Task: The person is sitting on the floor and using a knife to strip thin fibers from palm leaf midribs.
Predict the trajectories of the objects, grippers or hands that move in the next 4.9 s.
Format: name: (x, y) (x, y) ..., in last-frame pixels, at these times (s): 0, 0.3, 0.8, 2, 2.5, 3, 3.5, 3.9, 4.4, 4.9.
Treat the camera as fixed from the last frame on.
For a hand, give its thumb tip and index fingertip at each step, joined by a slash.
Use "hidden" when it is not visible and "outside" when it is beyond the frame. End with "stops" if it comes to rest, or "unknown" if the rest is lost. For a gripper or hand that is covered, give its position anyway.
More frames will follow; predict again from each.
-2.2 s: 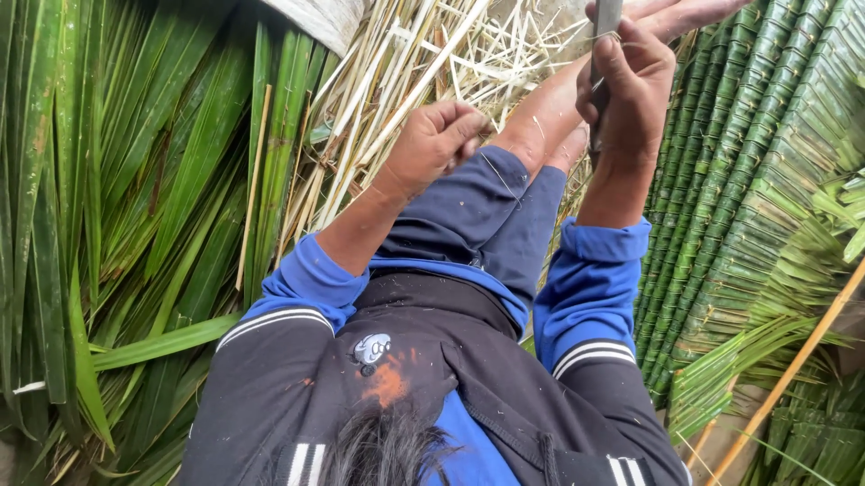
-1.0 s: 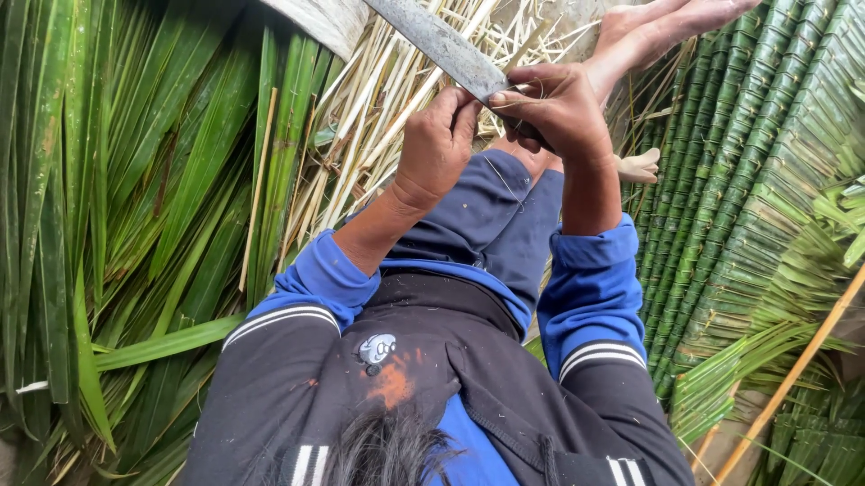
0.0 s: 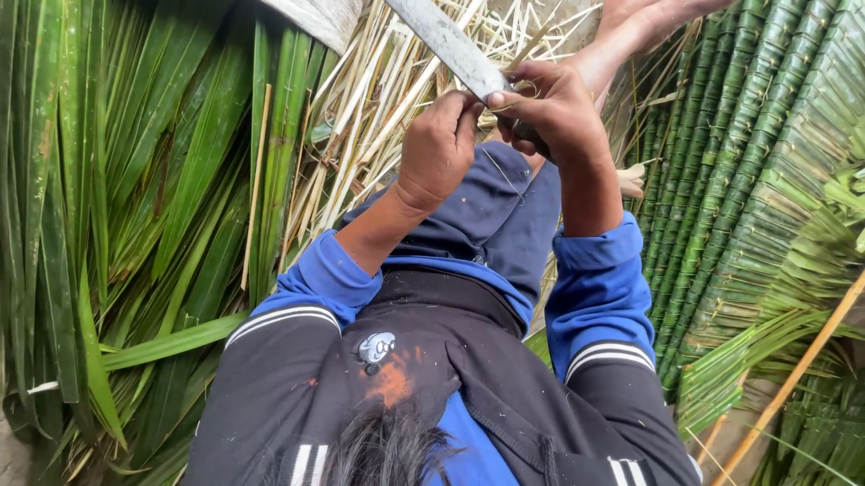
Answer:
large knife with wooden handle: (484, 78) (656, 57) (570, 60) (479, 97) (488, 91) (497, 90) (474, 99) (485, 88) (515, 55) (509, 49)
thin palm midrib strip: (519, 65) (469, 117) (502, 49) (526, 75) (527, 71) (525, 69) (520, 72) (526, 66) (524, 70) (522, 62)
left hand: (475, 113)/(476, 106) (456, 122)/(457, 117) (474, 87)/(484, 70) (497, 117)/(498, 103) (489, 111)/(490, 110) (485, 110)/(486, 112) (483, 112)/(485, 118) (494, 110)/(488, 120) (487, 108)/(495, 102) (482, 106)/(491, 99)
right hand: (496, 101)/(497, 89) (658, 3)/(660, 9) (567, 85)/(570, 60) (492, 130)/(496, 81) (504, 127)/(508, 82) (515, 125)/(514, 82) (491, 133)/(490, 85) (504, 120)/(503, 76) (522, 90)/(527, 65) (518, 83)/(533, 28)

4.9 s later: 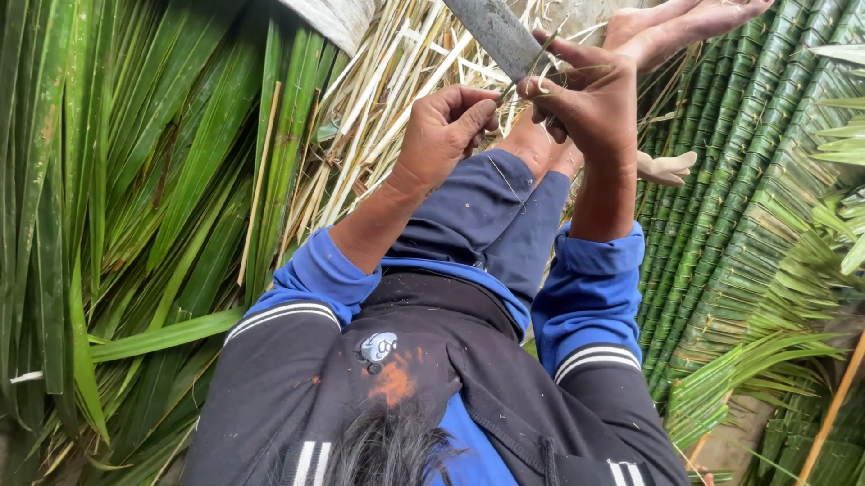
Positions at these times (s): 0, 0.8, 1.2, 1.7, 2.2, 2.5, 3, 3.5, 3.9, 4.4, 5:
large knife with wooden handle: (518, 54) (553, 32) (498, 76) (480, 81) (588, 38) (483, 86) (581, 34) (497, 84) (495, 87) (602, 30) (551, 76)
thin palm midrib strip: (530, 68) (523, 74) (531, 72) (523, 70) (515, 81) (524, 75) (520, 97) (531, 87) (524, 96) (517, 112) (523, 23)
left hand: (489, 109)/(498, 102) (487, 110)/(493, 104) (492, 114)/(494, 105) (483, 116)/(490, 107) (485, 118)/(489, 107) (485, 117)/(491, 107) (489, 137)/(492, 127) (488, 116)/(493, 105) (493, 125)/(497, 116) (492, 132)/(500, 116) (508, 60)/(513, 37)
right hand: (526, 87)/(542, 34) (542, 71)/(567, 8) (509, 112)/(517, 56) (496, 116)/(497, 90) (574, 68)/(584, 28) (494, 125)/(497, 89) (578, 56)/(580, 34) (508, 119)/(532, 60) (509, 120)/(510, 84) (592, 50)/(588, 37) (543, 104)/(554, 61)

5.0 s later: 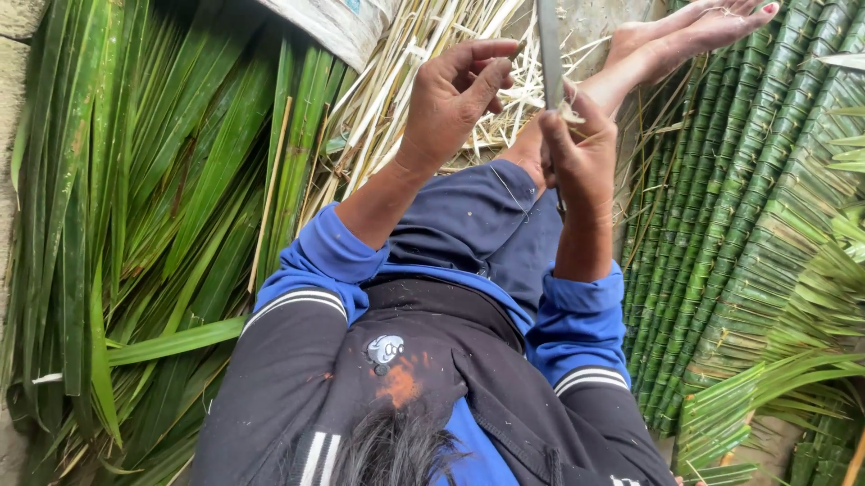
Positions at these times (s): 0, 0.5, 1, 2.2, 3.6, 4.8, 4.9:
large knife with wooden handle: (553, 88) (517, 101) (523, 105) (614, 70) (506, 109) (484, 127) (483, 127)
thin palm midrib strip: (524, 38) (503, 89) (533, 96) (504, 115) (494, 119) (472, 136) (471, 136)
left hand: (510, 72)/(515, 51) (519, 88)/(520, 92) (524, 100)/(523, 107) (491, 119)/(497, 125) (504, 126)/(505, 124) (480, 130)/(487, 125) (480, 132)/(488, 126)
right hand: (545, 114)/(555, 74) (509, 129)/(543, 63) (516, 140)/(537, 78) (605, 83)/(624, 39) (505, 134)/(504, 104) (480, 163)/(515, 105) (481, 163)/(512, 106)

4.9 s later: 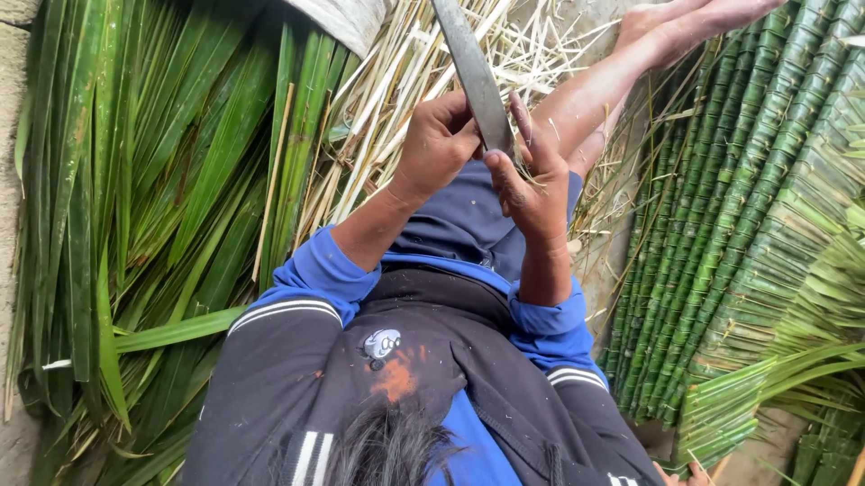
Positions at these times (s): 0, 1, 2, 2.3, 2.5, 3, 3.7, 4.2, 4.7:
large knife with wooden handle: (491, 119) (604, 54) (475, 100) (479, 97) (476, 97) (499, 70) (470, 101) (473, 99) (584, 112)
thin palm midrib strip: (478, 128) (513, 150) (505, 82) (509, 84) (506, 89) (480, 107) (486, 108) (486, 108) (476, 94)
left hand: (488, 124)/(496, 119) (499, 155)/(505, 149) (468, 126)/(472, 114) (468, 129)/(473, 112) (463, 132)/(470, 115) (454, 137)/(461, 117) (463, 135)/(469, 126) (463, 137)/(472, 120) (453, 126)/(457, 96)
right hand: (488, 157)/(521, 98) (597, 50)/(612, 18) (480, 129)/(489, 93) (484, 129)/(489, 101) (485, 125)/(492, 104) (519, 91)/(523, 72) (479, 127)/(484, 107) (485, 121)/(495, 104) (585, 98)/(578, 84)

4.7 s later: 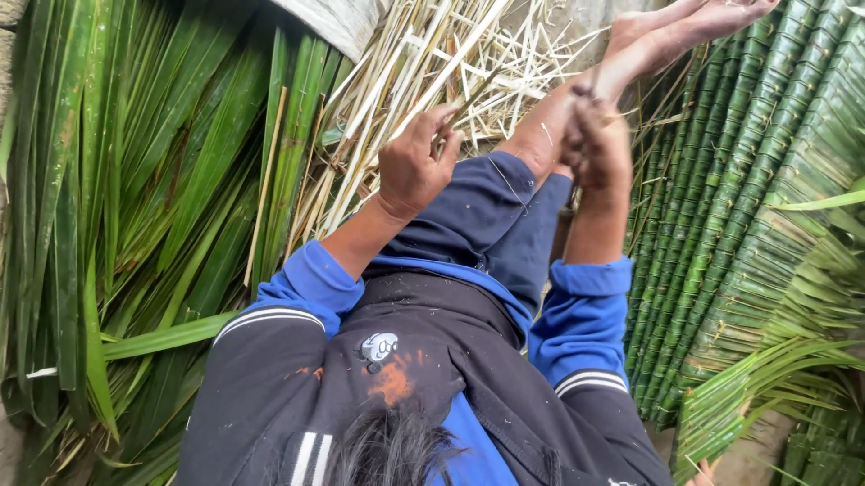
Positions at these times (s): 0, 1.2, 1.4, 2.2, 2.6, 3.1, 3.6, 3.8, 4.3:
large knife with wooden handle: (581, 115) (468, 135) (463, 137) (473, 146) stops
thin palm midrib strip: (473, 97) (468, 81) (461, 80) (451, 77) stops
left hand: (451, 129)/(454, 99) (449, 113)/(453, 106) (444, 108)/(448, 106) (434, 109)/(435, 107) stops
right hand: (582, 101)/(575, 87) (485, 153)/(487, 154) (485, 149)/(488, 151) (538, 88)/(535, 78) (472, 166)/(514, 99) (502, 106)/(533, 86) (470, 141)/(518, 93) (528, 114)/(530, 109) (475, 181)/(498, 155)

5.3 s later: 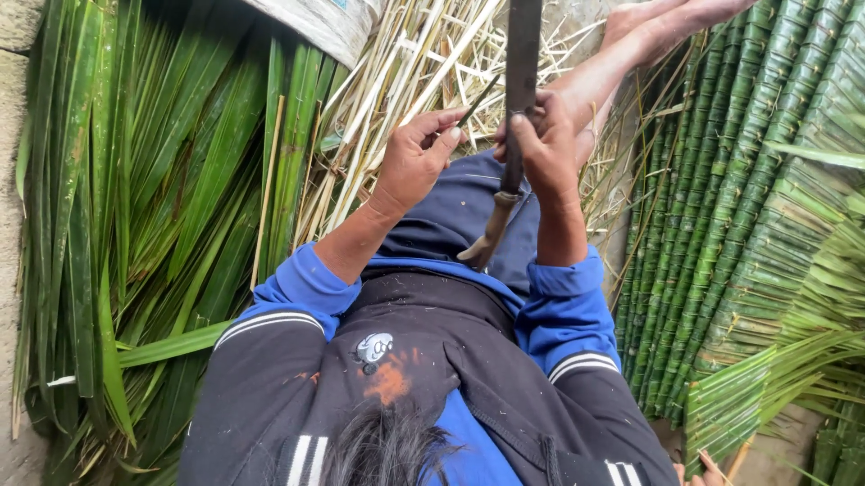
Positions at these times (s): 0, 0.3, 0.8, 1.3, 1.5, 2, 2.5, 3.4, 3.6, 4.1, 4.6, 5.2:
large knife with wooden handle: (520, 97) (503, 94) (493, 91) (489, 93) (490, 93) (487, 104) (480, 113) (474, 133) (475, 132) (496, 112) (482, 127) (517, 110)
thin palm midrib strip: (478, 100) (492, 105) (499, 112) (502, 113) (502, 114) (504, 130) (506, 138) (507, 149) (511, 149) (508, 136) (513, 147) (510, 125)
left hand: (456, 134)/(465, 109) (464, 139)/(475, 115) (470, 145)/(483, 121) (472, 148)/(486, 123) (472, 149)/(487, 124) (470, 154)/(486, 134) (474, 159)/(491, 144) (470, 166)/(488, 156) (472, 169)/(491, 155) (474, 162)/(490, 140) (478, 169)/(495, 155) (478, 153)/(490, 132)
right hand: (518, 116)/(521, 100) (477, 127)/(496, 108) (478, 139)/(495, 110) (479, 142)/(501, 112) (478, 143)/(502, 114) (477, 149)/(504, 124) (478, 158)/(513, 127) (475, 165)/(525, 135) (474, 169)/(527, 138) (474, 150)/(512, 133) (480, 165)/(523, 139) (493, 139)/(518, 130)

